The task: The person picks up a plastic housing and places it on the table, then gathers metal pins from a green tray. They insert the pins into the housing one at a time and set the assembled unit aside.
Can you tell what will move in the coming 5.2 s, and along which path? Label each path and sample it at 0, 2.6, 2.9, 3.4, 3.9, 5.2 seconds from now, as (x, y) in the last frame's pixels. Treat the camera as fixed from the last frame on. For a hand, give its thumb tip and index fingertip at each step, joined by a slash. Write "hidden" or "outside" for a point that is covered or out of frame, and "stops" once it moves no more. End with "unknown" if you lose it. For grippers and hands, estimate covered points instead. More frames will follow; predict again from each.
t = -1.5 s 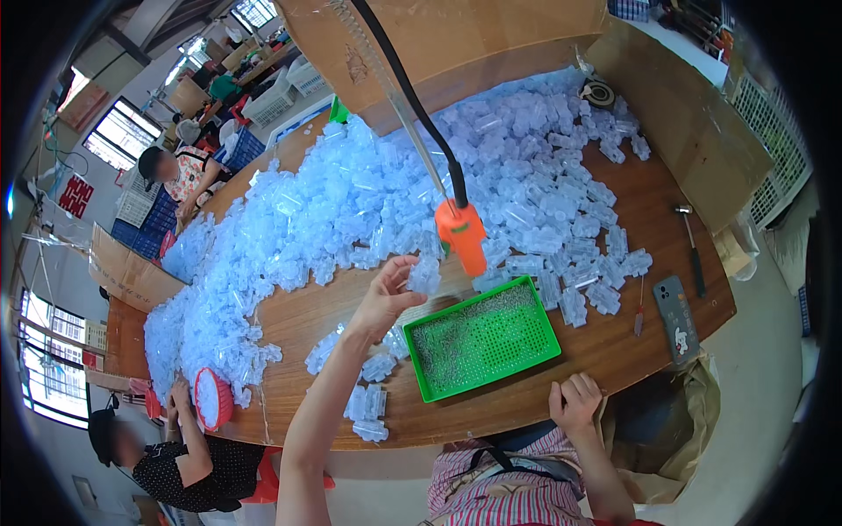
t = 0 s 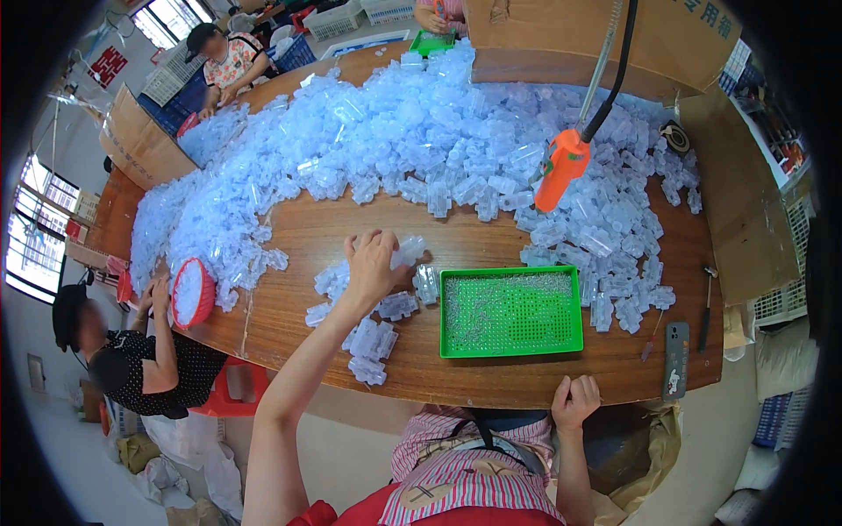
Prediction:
clear plastic housing: (408, 251) (463, 371) stops
clear plastic housing: hidden hidden (438, 327) (521, 376) (501, 374) (510, 371)
clear plastic housing: (396, 306) (396, 306) (396, 306) (404, 301) (435, 349) (547, 366)
right hand: (566, 377)/(570, 394) (411, 310)/(405, 294) (428, 349)/(435, 318) (517, 392)/(528, 362) (509, 386)/(520, 369) (554, 376)/(575, 361)

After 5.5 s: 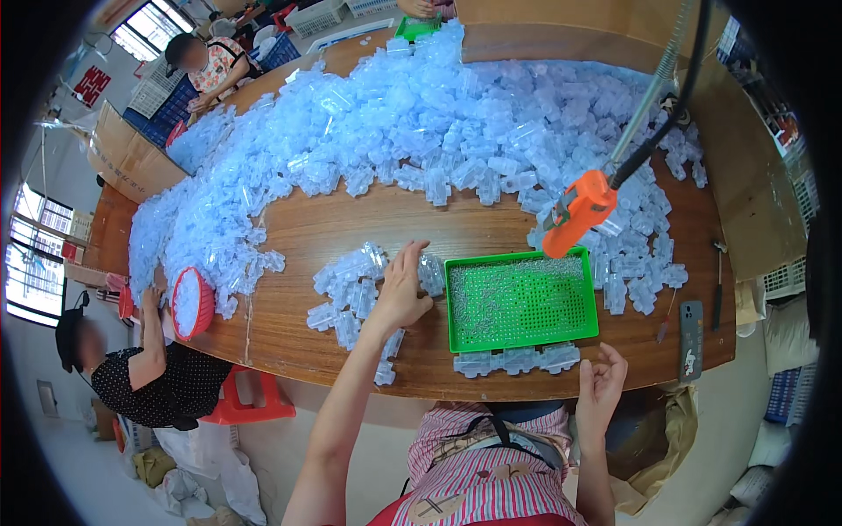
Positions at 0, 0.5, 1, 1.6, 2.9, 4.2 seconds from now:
clear plastic housing: (430, 274) (488, 325) (595, 359) (604, 348) (597, 348) (597, 348)
clear plastic housing: hidden hidden hidden hidden (359, 326) (433, 374)
left hand: (425, 292)/(422, 243) (492, 355)/(471, 291) (500, 389)/(516, 357) (484, 381)/(490, 344) (360, 335)/(348, 319) (446, 395)/(422, 362)
right hand: (584, 364)/(601, 345) (525, 381)/(549, 339) (611, 363)/(617, 348) (619, 367)/(629, 342) outside (446, 401)/(446, 379)

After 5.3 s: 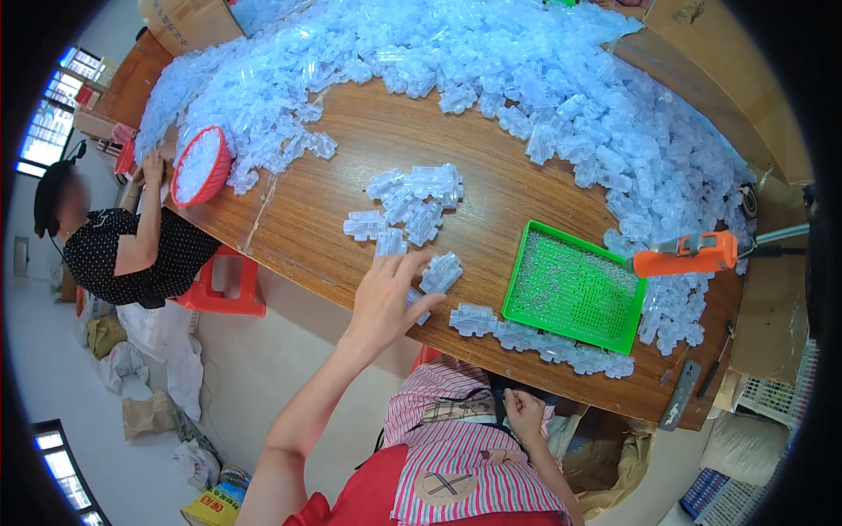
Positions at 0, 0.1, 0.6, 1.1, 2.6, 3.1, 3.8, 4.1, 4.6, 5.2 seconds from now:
clear plastic housing: (441, 274) (443, 270) (368, 215) (340, 208) stops
handful of small metal pins: hidden hidden hidden hidden hidden hidden (537, 312) (542, 318) (555, 342) (560, 349)
left hand: (434, 300)/(422, 258) (441, 291)/(430, 248) (375, 237)/(350, 204) (419, 329)/(431, 285) (485, 231)/(485, 205) (504, 248)/(497, 222) (538, 250)/(580, 250) (550, 256)/(589, 249) (566, 280)/(604, 280) (573, 295)/(606, 290)
right hand: (506, 391)/(507, 397) (505, 391)/(508, 398) (506, 392)/(508, 399) (505, 393)/(507, 398) (493, 248)/(498, 237) (508, 263)/(511, 256) (552, 313)/(546, 302) (563, 323)/(559, 304) (570, 360)/(580, 346) (576, 367)/(586, 360)

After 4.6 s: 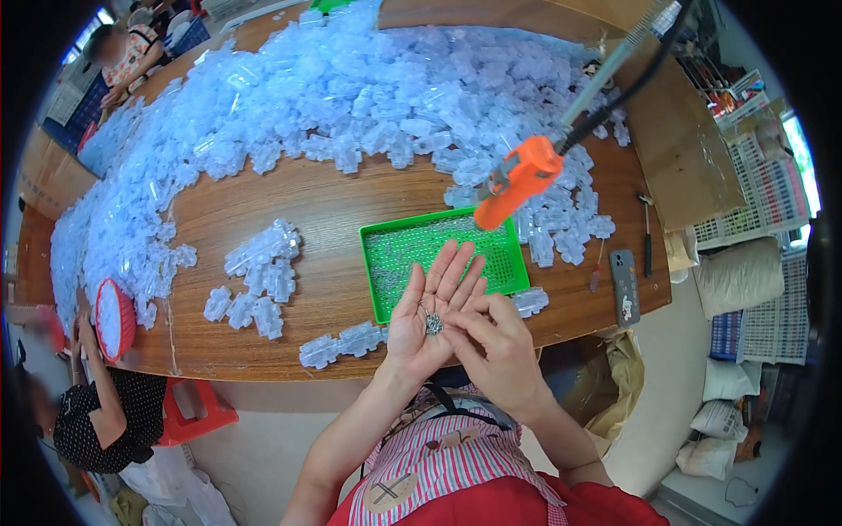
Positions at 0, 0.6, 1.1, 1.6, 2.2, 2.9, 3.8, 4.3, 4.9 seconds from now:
handful of small metal pins: (433, 323) (447, 325) (479, 333) (464, 346) (474, 364) (486, 351) (493, 358) (448, 359) (455, 368)
left hand: (410, 265)/(452, 242) (431, 272)/(463, 248) (465, 278)/(499, 260) (456, 293)/(486, 279) (471, 318)/(503, 312) (479, 298)/(517, 291) (491, 303)/(529, 298) (438, 308)/(474, 295) (443, 318)/(482, 308)
right hand: (452, 333)/(451, 316) (467, 335)/(473, 323) (499, 336)/(502, 328) (550, 309)/(552, 306) (542, 304)/(544, 299) (504, 359)/(508, 345) (504, 357)/(508, 346) (543, 320)/(545, 313) (537, 319)/(551, 305)

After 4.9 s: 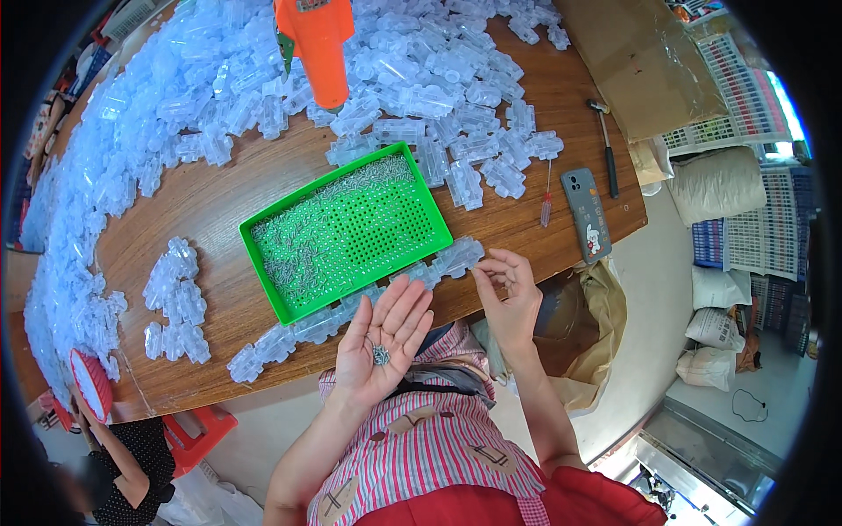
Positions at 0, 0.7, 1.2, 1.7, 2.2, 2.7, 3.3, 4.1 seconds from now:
handful of small metal pins: (380, 355) (380, 353) (379, 351) (408, 348) (403, 355) (410, 352) (412, 352) (419, 357)
right hand: (477, 271)/(492, 252) (470, 268)/(485, 249) (487, 274)/(496, 257) (414, 331)/(411, 318) (444, 331)/(445, 323) (448, 325)/(445, 307) (435, 333)/(432, 318) (438, 340)/(438, 326)

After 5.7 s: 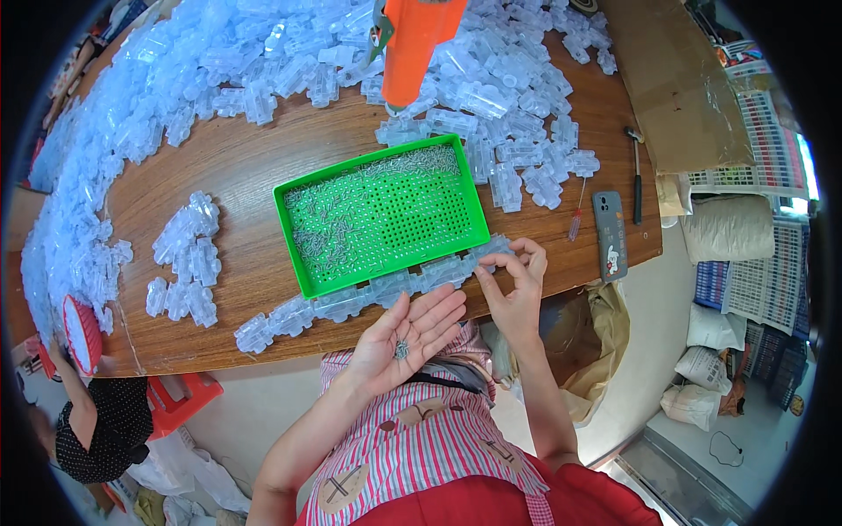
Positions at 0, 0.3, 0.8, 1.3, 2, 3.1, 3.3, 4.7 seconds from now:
handful of small metal pins: hidden (410, 336) (417, 339) (423, 341) (380, 343) (401, 341) hidden (365, 343)
right hand: (480, 272)/(484, 262) (444, 336)/(439, 324) (436, 343)/(435, 331) (437, 341)/(440, 330) (474, 276)/(476, 271) (427, 341)/(424, 331) (416, 347)/(414, 332) (456, 291)/(461, 282)

